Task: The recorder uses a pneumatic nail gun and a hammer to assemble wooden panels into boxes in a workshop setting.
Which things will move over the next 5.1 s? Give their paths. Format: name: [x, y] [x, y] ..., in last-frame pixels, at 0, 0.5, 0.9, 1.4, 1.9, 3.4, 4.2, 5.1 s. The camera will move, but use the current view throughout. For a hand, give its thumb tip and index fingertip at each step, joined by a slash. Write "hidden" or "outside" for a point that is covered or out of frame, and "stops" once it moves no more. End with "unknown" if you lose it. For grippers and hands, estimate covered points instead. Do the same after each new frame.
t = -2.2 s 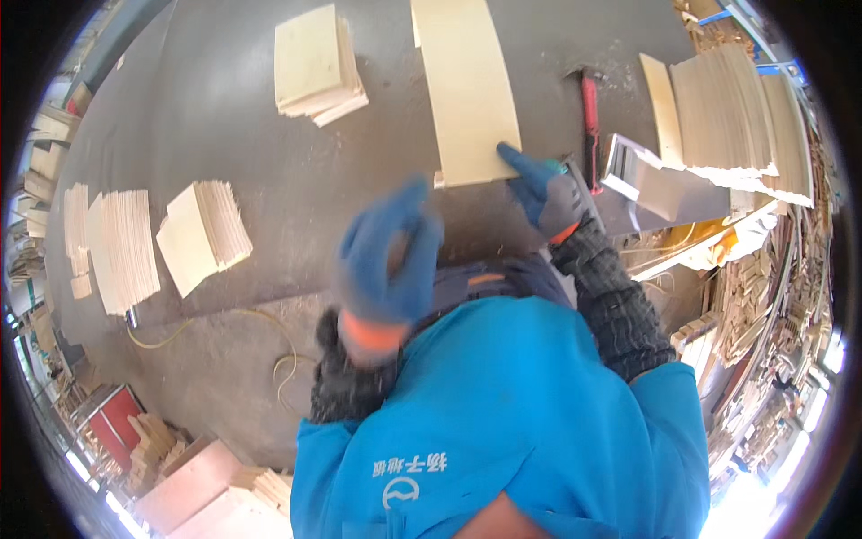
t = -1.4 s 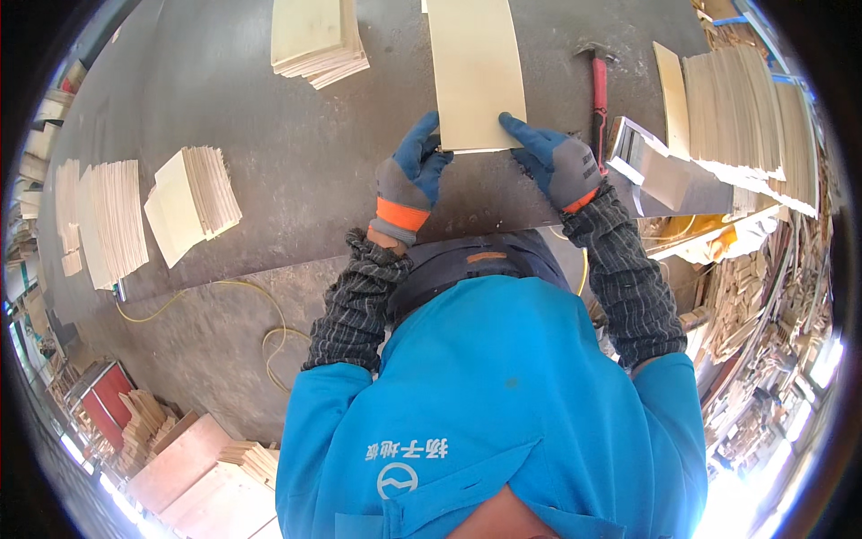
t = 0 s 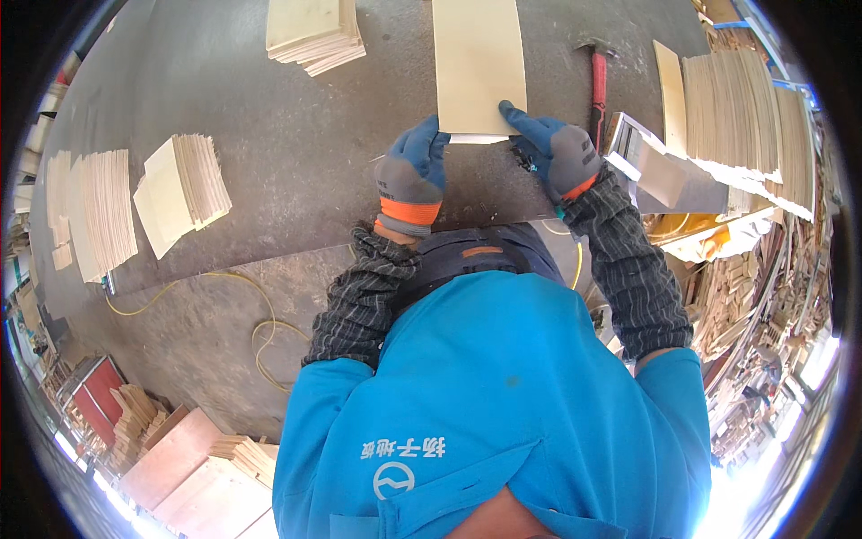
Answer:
teal pneumatic nail gun: [527, 160] [527, 160] [527, 160] [527, 160] [527, 160] [575, 170] [567, 158] [489, 146]
left hand: [445, 135]/[442, 119] [441, 139]/[441, 123] [443, 141]/[440, 126] [461, 84]/[428, 64] [486, 91]/[476, 88] [489, 91]/[479, 85] [491, 92]/[480, 86] [480, 94]/[488, 91]
right hand: [532, 142]/[506, 107] [524, 143]/[502, 107] [523, 148]/[504, 109] [526, 150]/[504, 109] [535, 158]/[542, 121] [570, 232]/[560, 229] [565, 228]/[556, 231] [513, 223]/[510, 222]

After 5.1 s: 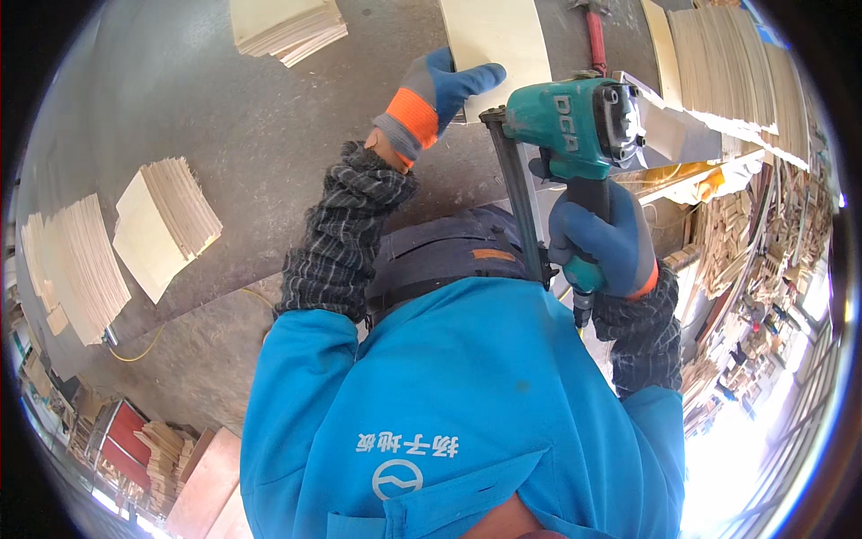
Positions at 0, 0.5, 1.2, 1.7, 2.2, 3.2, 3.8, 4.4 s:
teal pneumatic nail gun: [563, 140] [558, 141] [587, 144] [585, 147] [610, 151] [591, 140] [571, 138] [571, 138]
red-handled claw hammer: [595, 40] [595, 40] [595, 40] [595, 40] [595, 40] [595, 40] [595, 40] [675, 35]
U-shaped wooden box frame (long panel with end pieces): [496, 43] [497, 41] [498, 42] [497, 43] [494, 46] [496, 43] [485, 24] [483, 35]
left hand: [500, 67]/[502, 62] [503, 68]/[503, 63] [503, 69]/[502, 61] [504, 72]/[494, 60] [502, 67]/[495, 61] [482, 98]/[469, 80] [462, 47]/[456, 46] [480, 23]/[467, 23]
right hand: [569, 213]/[559, 208] [563, 212]/[550, 198] [588, 210]/[576, 217] [585, 213]/[563, 178] [608, 210]/[600, 224] [591, 171]/[604, 151] [604, 72]/[621, 62] [678, 48]/[657, 29]

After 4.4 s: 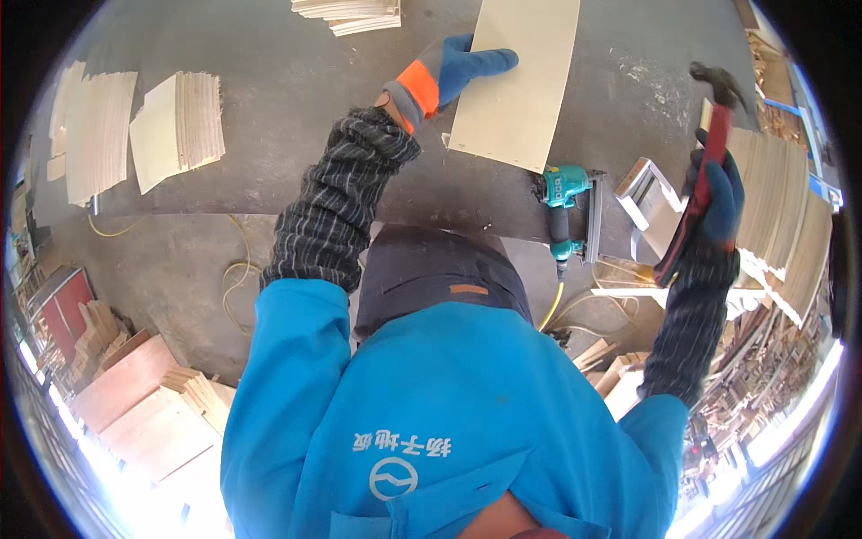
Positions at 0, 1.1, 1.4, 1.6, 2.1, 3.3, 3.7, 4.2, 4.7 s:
red-handled claw hammer: [714, 146] [551, 180] [546, 188] [537, 201] [619, 148] [611, 151] stops
U-shaped wooden box frame (long panel with end pieces): [519, 74] [551, 71] [550, 73] [547, 72] [520, 53] [499, 48] [504, 52] [502, 58] [503, 68]
long plywood panel with a knot: [707, 163] [707, 163] [707, 163] [707, 163] [707, 163] [707, 163] [707, 163] [717, 166] [725, 143]
left hand: [517, 61]/[512, 58] [535, 59]/[537, 58] [534, 64]/[538, 63] [537, 69]/[540, 69] [516, 65]/[505, 60] [436, 144]/[432, 104] [486, 158]/[478, 119] [440, 150]/[448, 134] [645, 373]/[644, 353]
right hand: [712, 159]/[701, 134] [560, 234]/[563, 201] [555, 233]/[560, 199] [550, 243]/[554, 223] [612, 171]/[623, 171] [480, 147]/[491, 139] [683, 173]/[712, 185] [707, 199]/[709, 204] [720, 225]/[729, 206]

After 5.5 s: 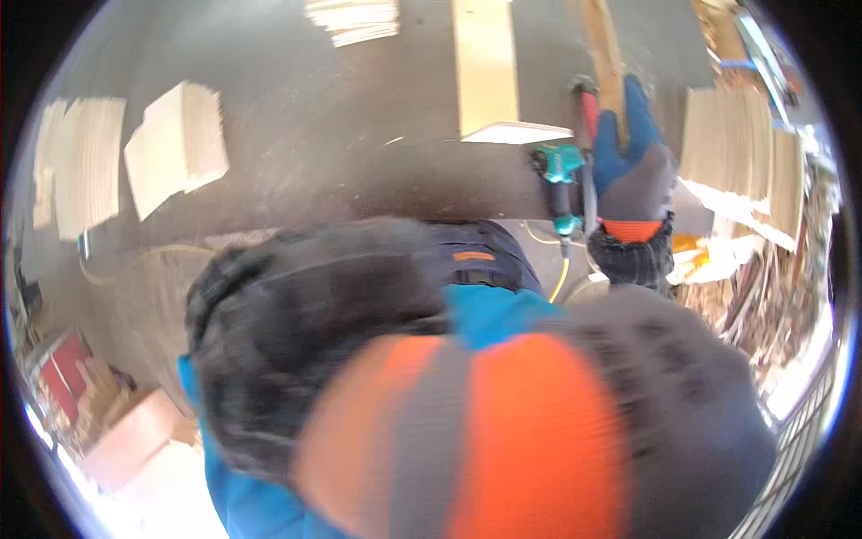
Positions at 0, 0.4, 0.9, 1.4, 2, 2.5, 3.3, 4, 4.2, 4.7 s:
teal pneumatic nail gun: [560, 178] [560, 178] [560, 178] [560, 178] [560, 178] [560, 178] [560, 178] [572, 172] [568, 175] [630, 193]
long plywood panel with a knot: [603, 54] [591, 41] [530, 30] [522, 39] [530, 49] [528, 50] [528, 52] [529, 52] stops
left hand: [522, 285]/[529, 266] [520, 50]/[531, 64] [516, 42]/[522, 40] [501, 42]/[493, 28] [501, 136]/[506, 102] [501, 134]/[509, 108] [512, 142]/[509, 112] [532, 138]/[536, 119] stops
right hand: [614, 115]/[634, 85] [588, 118]/[607, 84] [524, 110]/[560, 75] [567, 153]/[575, 120] [574, 148]/[577, 111] [574, 148]/[571, 116] [575, 149]/[568, 121] [554, 195]/[583, 170] [544, 200]/[582, 177] [614, 227]/[611, 223]

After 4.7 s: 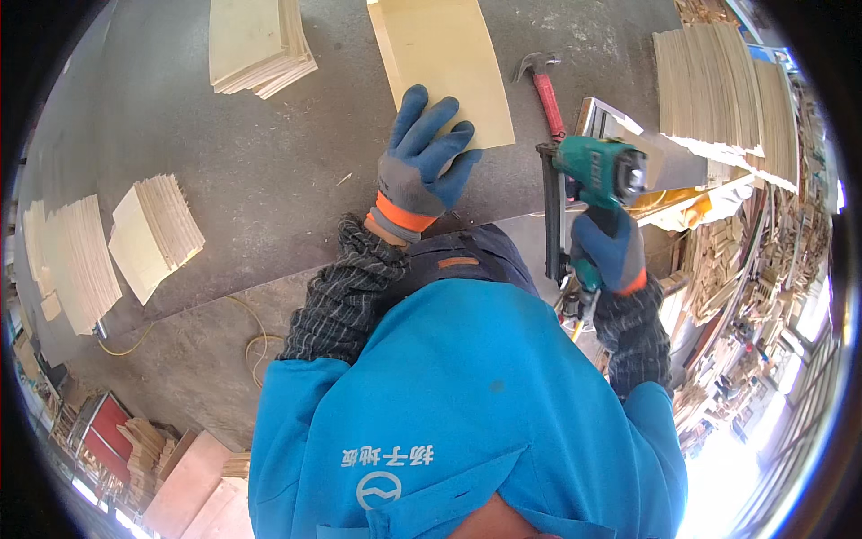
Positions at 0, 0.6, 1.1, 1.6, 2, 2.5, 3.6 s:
teal pneumatic nail gun: [593, 185] [572, 171] [571, 170] [570, 170] [610, 202] [566, 200] [499, 183]
U-shaped wooden box frame (long panel with end pieces): [385, 57] [385, 57] [385, 57] [385, 57] [385, 57] [387, 82] [383, 86]
left hand: [474, 154]/[470, 136] [476, 155]/[474, 135] [477, 154]/[475, 134] [479, 153]/[475, 135] [462, 160]/[455, 131] [439, 161]/[428, 134] [445, 168]/[439, 139]
right hand: [581, 224]/[580, 218] [573, 222]/[562, 197] [573, 221]/[560, 197] [572, 219]/[559, 193] [603, 242]/[598, 251] [564, 251]/[561, 251] [514, 240]/[508, 211]

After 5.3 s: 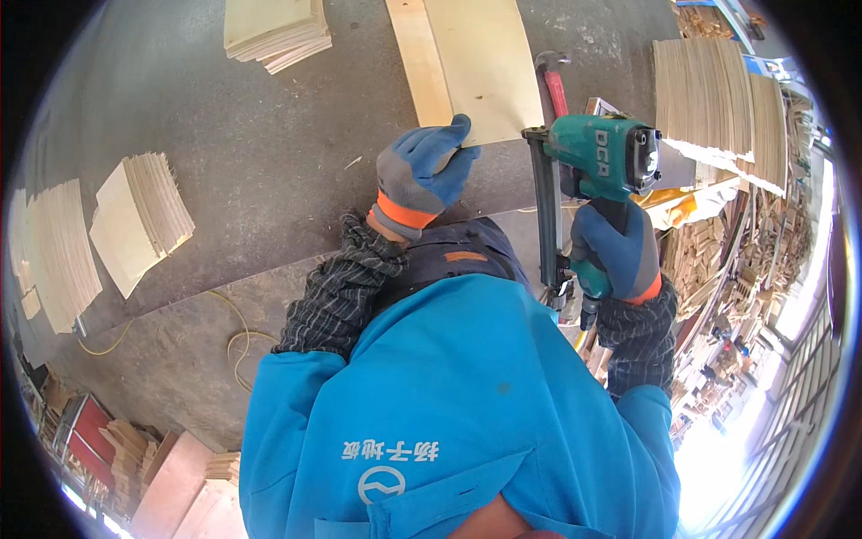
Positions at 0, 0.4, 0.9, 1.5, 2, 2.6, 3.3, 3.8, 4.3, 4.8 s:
teal pneumatic nail gun: [595, 171] [598, 176] [525, 164] stops
red-handled claw hammer: [555, 93] [555, 93] [555, 93] [563, 100] [638, 171] [616, 169] [574, 81] [592, 57] [607, 85] [607, 85]
U-shaped wooden box frame (long panel with end pieces): [422, 62] [424, 54] hidden hidden hidden [396, 4] [456, 132] [522, 80] [516, 73] [507, 103]
long plywood panel with a knot: [485, 63] [487, 56] [455, 35] [463, 42] [462, 44] [461, 41] [446, 14] [511, 36] [518, 16] outside
left hand: [477, 149]/[468, 126] [469, 152]/[455, 113] [438, 56]/[434, 52] [451, 35]/[446, 35] [452, 36]/[448, 38] [452, 35]/[449, 37] [442, 40]/[418, 27] [476, 40]/[456, 18] [460, 24]/outside [485, 98]/[467, 57]
right hand: [587, 216]/[572, 191] [583, 203]/[591, 196] [544, 160]/[564, 138] [580, 144]/[588, 142] [614, 243]/[597, 222] [604, 247]/[593, 234] [586, 122]/[595, 124] [586, 57]/[593, 48] [594, 65]/[588, 50] [536, 90]/[534, 82]

